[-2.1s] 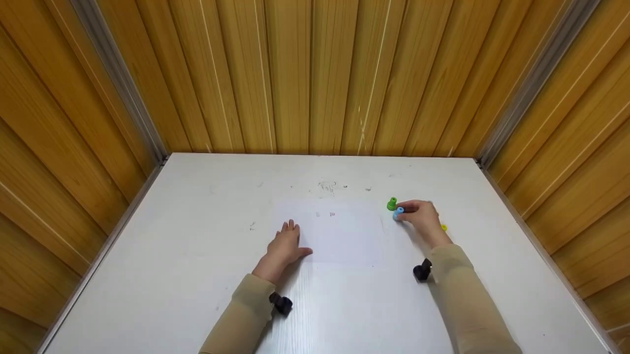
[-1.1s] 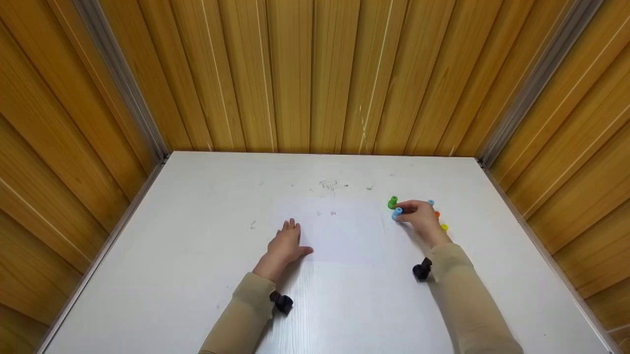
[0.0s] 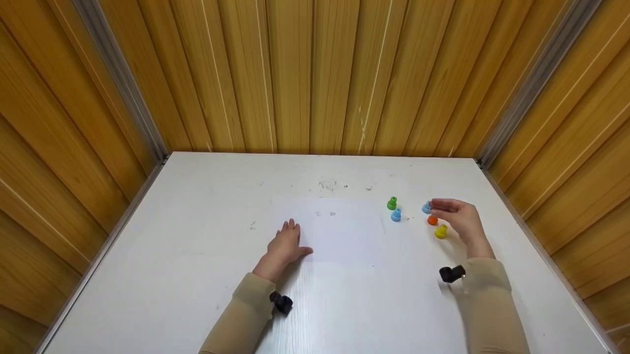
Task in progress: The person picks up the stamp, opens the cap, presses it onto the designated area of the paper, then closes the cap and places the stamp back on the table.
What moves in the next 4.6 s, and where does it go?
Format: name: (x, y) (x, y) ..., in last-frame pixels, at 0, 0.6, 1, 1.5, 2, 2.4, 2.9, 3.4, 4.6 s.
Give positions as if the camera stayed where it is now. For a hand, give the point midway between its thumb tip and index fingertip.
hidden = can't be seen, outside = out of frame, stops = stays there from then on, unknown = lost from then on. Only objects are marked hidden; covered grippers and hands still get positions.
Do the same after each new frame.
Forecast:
yellow stamp: (441, 231) (441, 231) (442, 230) (442, 230) (441, 229) (440, 223) (409, 212) (361, 216) hidden
yellow stamp cap: (440, 235) (440, 235) (440, 235) (440, 234) (439, 234) (437, 228) (406, 217) (356, 220) hidden
right hand: (437, 207) (450, 226) (446, 231) (445, 231) (447, 230) (446, 225) (415, 212) (367, 217) unknown

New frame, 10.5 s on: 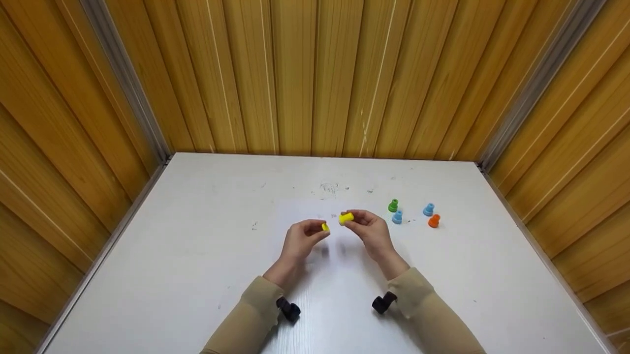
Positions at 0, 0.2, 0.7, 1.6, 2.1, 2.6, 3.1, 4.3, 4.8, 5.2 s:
yellow stamp: (346, 218) (341, 225) (339, 228) (338, 228) (338, 227) (357, 217) (394, 217) (404, 229) stops
yellow stamp cap: (325, 227) (326, 229) (330, 231) (331, 231) (331, 230) (352, 221) (390, 221) (401, 233) stops
left hand: (333, 231) (335, 232) (339, 234) (339, 234) (340, 234) (324, 232) (308, 235) unknown
right hand: (351, 220) (345, 226) (342, 230) (342, 231) (343, 230) (363, 219) (399, 219) (408, 232) (414, 227) (440, 213)

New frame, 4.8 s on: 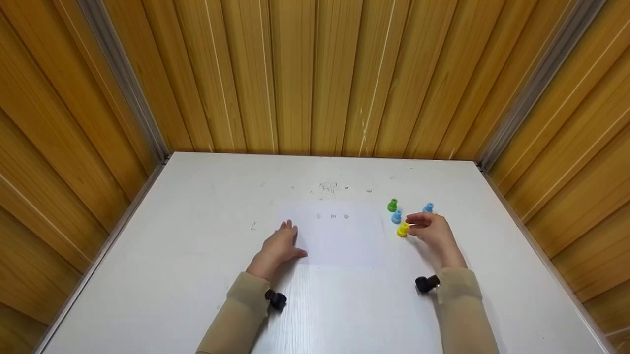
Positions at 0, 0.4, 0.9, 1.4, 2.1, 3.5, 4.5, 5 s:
orange stamp: (434, 219) (434, 219) (434, 219) (435, 218) (435, 218) (381, 200) (339, 228) (339, 228)
orange stamp cap: (432, 225) (432, 225) (432, 225) (432, 224) (432, 224) (375, 205) (332, 231) (333, 231)
right hand: (413, 227) (440, 213) (446, 217) (440, 221) (439, 221) (386, 202) (345, 229) (344, 229)

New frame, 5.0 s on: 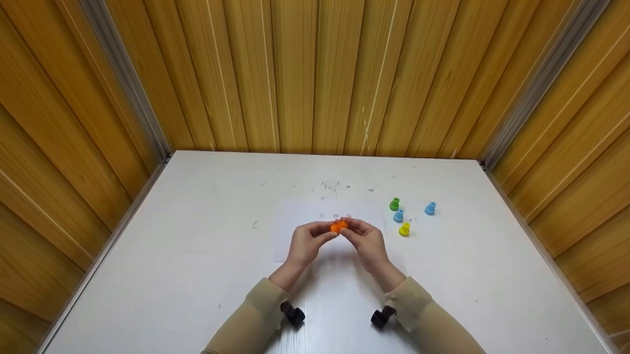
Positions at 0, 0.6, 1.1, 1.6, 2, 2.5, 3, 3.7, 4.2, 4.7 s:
orange stamp: (342, 225) (343, 223) (337, 214) (328, 223) (326, 224) (326, 224) (326, 224) (325, 224) (336, 200) (339, 216)
orange stamp cap: (335, 228) (330, 225) (299, 211) (299, 212) (300, 214) (301, 214) (300, 214) (301, 214) (302, 214) (320, 222)
left hand: (342, 232) (337, 228) (308, 214) (307, 216) (308, 216) (308, 218) (308, 218) (309, 218) (311, 217) (327, 224)
right hand: (346, 227) (349, 223) (342, 217) (333, 225) (329, 228) (329, 229) (330, 229) (330, 230) (339, 203) (344, 218)

